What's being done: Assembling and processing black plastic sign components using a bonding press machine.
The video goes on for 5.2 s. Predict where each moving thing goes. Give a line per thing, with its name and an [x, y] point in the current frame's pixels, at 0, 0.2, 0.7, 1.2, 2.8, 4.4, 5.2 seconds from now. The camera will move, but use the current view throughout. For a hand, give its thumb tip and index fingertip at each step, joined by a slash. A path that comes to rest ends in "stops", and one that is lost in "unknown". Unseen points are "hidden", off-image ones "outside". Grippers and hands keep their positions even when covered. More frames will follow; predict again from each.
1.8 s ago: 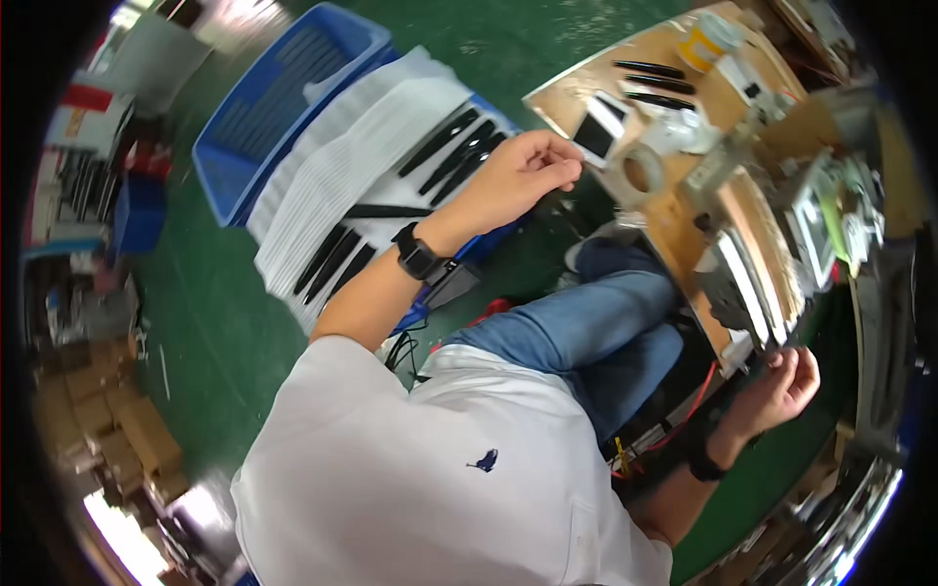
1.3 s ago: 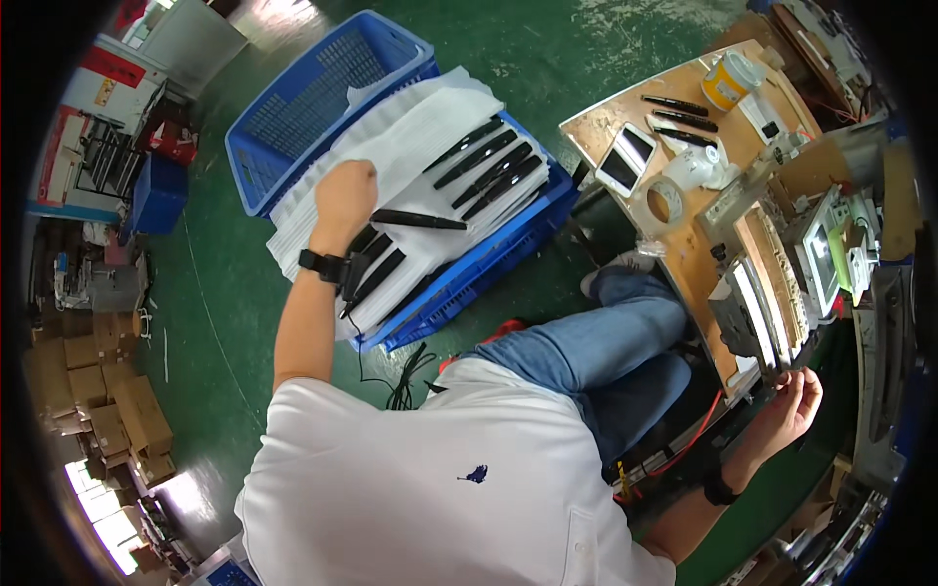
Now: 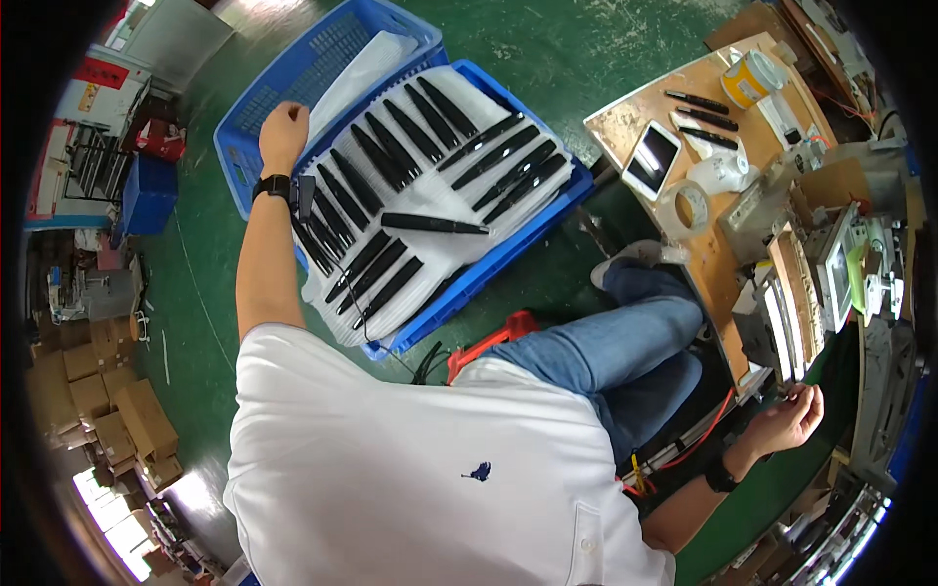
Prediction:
long black plastic part: [434, 224] [434, 224] [417, 176] [662, 285] [758, 242] [766, 259] [770, 243]
long black plastic part: [447, 107] [447, 107] [447, 107] [447, 107] [447, 107] [430, 116] [730, 183]
left hand: [306, 108]/[304, 110] [396, 188]/[392, 176] [427, 193]/[433, 167] [667, 346]/[719, 281] [798, 301]/[814, 294] [411, 103]/[420, 99] [711, 193]/[729, 169]
right hand: [811, 393]/[812, 387] [814, 392]/[816, 385] [822, 370]/[829, 354] [814, 395]/[829, 380] unknown

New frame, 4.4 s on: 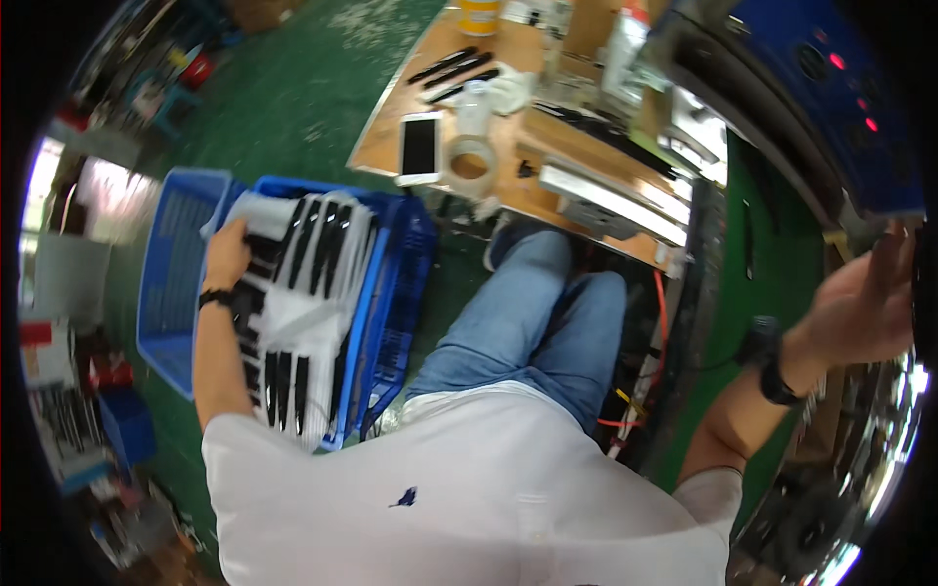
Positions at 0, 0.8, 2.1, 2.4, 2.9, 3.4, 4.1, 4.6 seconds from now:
long black plastic part: [608, 136] [581, 122] [756, 226] [756, 226] [756, 226] [756, 226] [756, 226] hidden
long black plastic part: [258, 242] [434, 124] hidden [610, 137] [610, 137] [610, 137] [777, 269] [759, 235]
long black plastic part: [289, 239] [289, 239] [289, 239] [289, 239] [296, 220] [272, 198] [607, 137] [613, 126]
long black plastic part: [303, 243] [303, 243] [303, 243] [303, 243] [303, 243] [303, 243] [303, 243] [311, 218]
left hand: [239, 242]/[243, 235] [415, 148]/[416, 115] unknown

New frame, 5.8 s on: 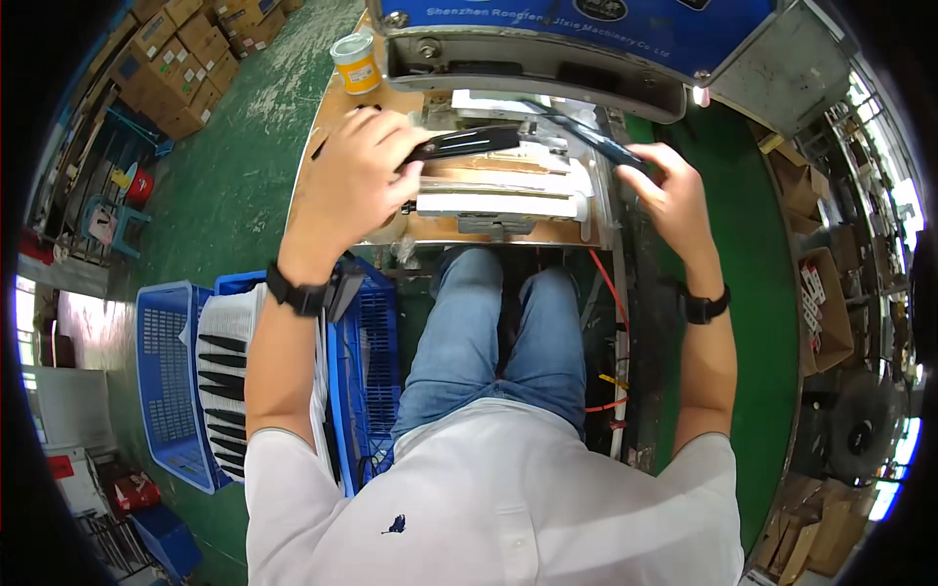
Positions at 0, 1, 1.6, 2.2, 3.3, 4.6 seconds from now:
long black plastic part: [589, 138] [696, 166] hidden hidden hidden hidden
long black plastic part: [454, 145] [510, 121] [493, 139] [516, 128] [695, 168] hidden
long black plastic part: hidden [281, 308] [274, 326] [258, 256] [484, 138] [478, 146]
left hand: [407, 163]/[412, 137] [284, 328]/[275, 332] [276, 327]/[272, 335] [271, 272]/[255, 265] [293, 294]/[277, 278] [217, 354]/[220, 338]
right hand: [626, 173]/[631, 155] [700, 185]/[709, 172] [563, 155]/[559, 125] [565, 160]/[562, 135] [707, 192]/[711, 192] [542, 153]/[540, 127]

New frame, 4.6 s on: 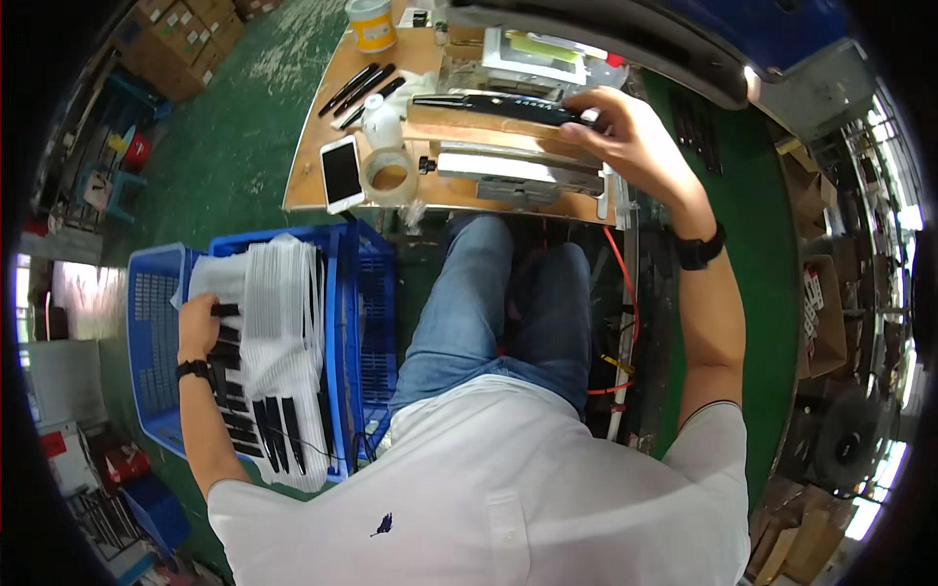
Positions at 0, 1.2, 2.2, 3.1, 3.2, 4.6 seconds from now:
long black plastic part: [506, 108] [688, 191] hidden hidden hidden hidden
long black plastic part: [220, 309] [494, 109] [544, 89] [715, 177] [720, 189] hidden
long black plastic part: [227, 333] [227, 333] [213, 336] [523, 112] [527, 111] [500, 106]
long black plastic part: [226, 350] [226, 350] [226, 350] [226, 350] [226, 350] [246, 219]
left hand: [209, 319]/[212, 303] [511, 124]/[516, 93] [206, 346]/[205, 339] [516, 131]/[520, 95] [527, 137]/[529, 99] [236, 248]/[230, 225]
right hand: [573, 122]/[572, 96] [695, 217]/[701, 218] [717, 196]/[722, 182] [718, 202]/[722, 200] [725, 212]/[728, 211] [561, 121]/[561, 97]

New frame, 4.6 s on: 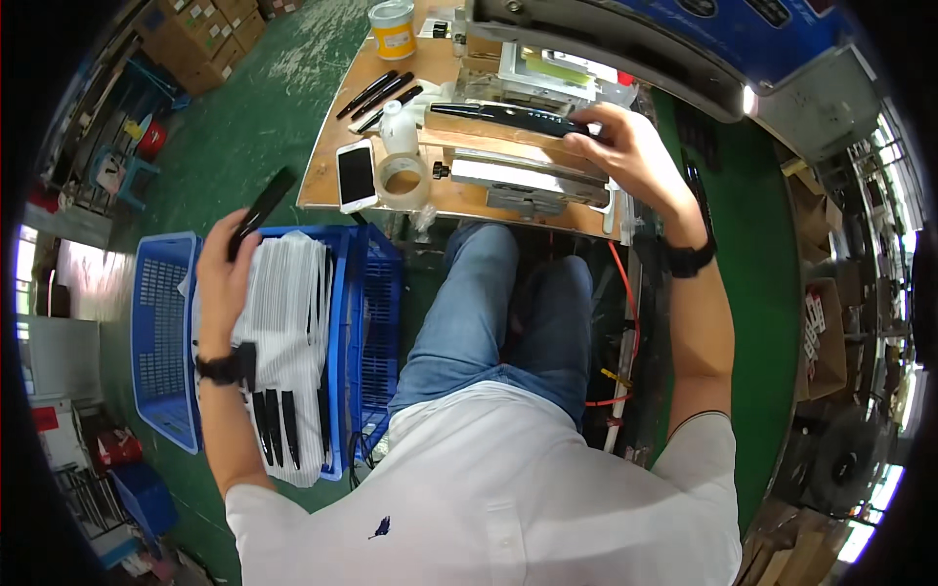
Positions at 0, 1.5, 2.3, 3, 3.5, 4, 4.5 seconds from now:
long black plastic part: [513, 117] [691, 178] hidden hidden hidden hidden hidden
long black plastic part: [261, 211] [550, 108] [704, 155] [729, 191] hidden hidden hidden
long black plastic part: hidden [212, 340] [532, 122] [525, 106] [525, 106] [553, 98] [746, 225]
long black plastic part: [290, 428] [290, 428] [289, 419] [289, 412] [287, 395] [411, 131] [539, 110]
left hand: [250, 238]/[246, 215] [210, 358]/[206, 354] [508, 127]/[521, 91] [289, 427]/[281, 427] [291, 413]/[276, 408] [390, 160]/[384, 126] [503, 136]/[504, 111]
right hand: [570, 135]/[571, 112] [704, 194]/[703, 180] [723, 194]/[729, 187] [733, 211]/[741, 203] [693, 165]/[690, 145] [608, 133]/[617, 113] [750, 247]/[758, 251]

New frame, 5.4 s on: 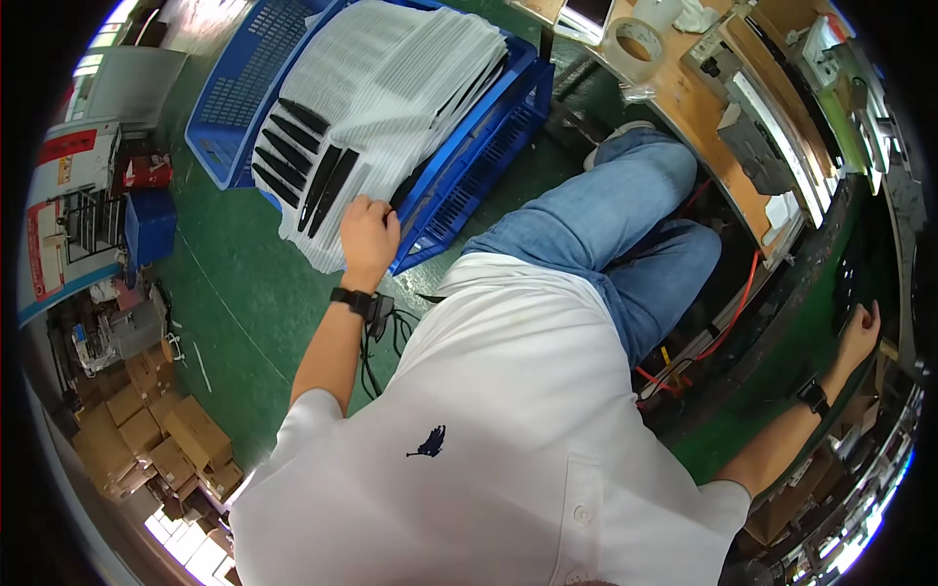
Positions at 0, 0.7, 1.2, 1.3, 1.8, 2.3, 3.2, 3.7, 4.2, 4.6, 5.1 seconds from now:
long black plastic part: [784, 70] [760, 85] [833, 353] [823, 352] [843, 295] hidden hidden hidden hidden hidden hidden
long black plastic part: [400, 193] [672, 9] [790, 90] [790, 90] [790, 90] [790, 90] [835, 296] hidden hidden hidden hidden
long black plastic part: [333, 190] [333, 190] [333, 190] [333, 190] [333, 190] [333, 178] [802, 108] [791, 92] [791, 92] [801, 93] [840, 308]
long black plastic part: [318, 186] [318, 186] [318, 186] [318, 186] [318, 186] [318, 186] hidden hidden [336, 165] outside [830, 122]
left hand: [390, 214]/[386, 208] [663, 9]/outside [764, 114]/[801, 93] [699, 89]/[736, 57] [292, 169]/[288, 168] [319, 185]/[308, 184] [797, 107]/[814, 90] [444, 81]/[428, 66] [341, 179]/[328, 176] [542, 2]/outside [810, 133]/[824, 101]
right hand: [860, 305]/[874, 302] [832, 154]/[845, 144] [832, 363]/[829, 371] [821, 368]/[816, 380] [838, 328]/[840, 331] [860, 239]/[867, 221] [818, 326]/[821, 332] [813, 303]/[819, 314] [845, 216]/[848, 202] [832, 152]/[841, 144] [824, 340]/[824, 348]

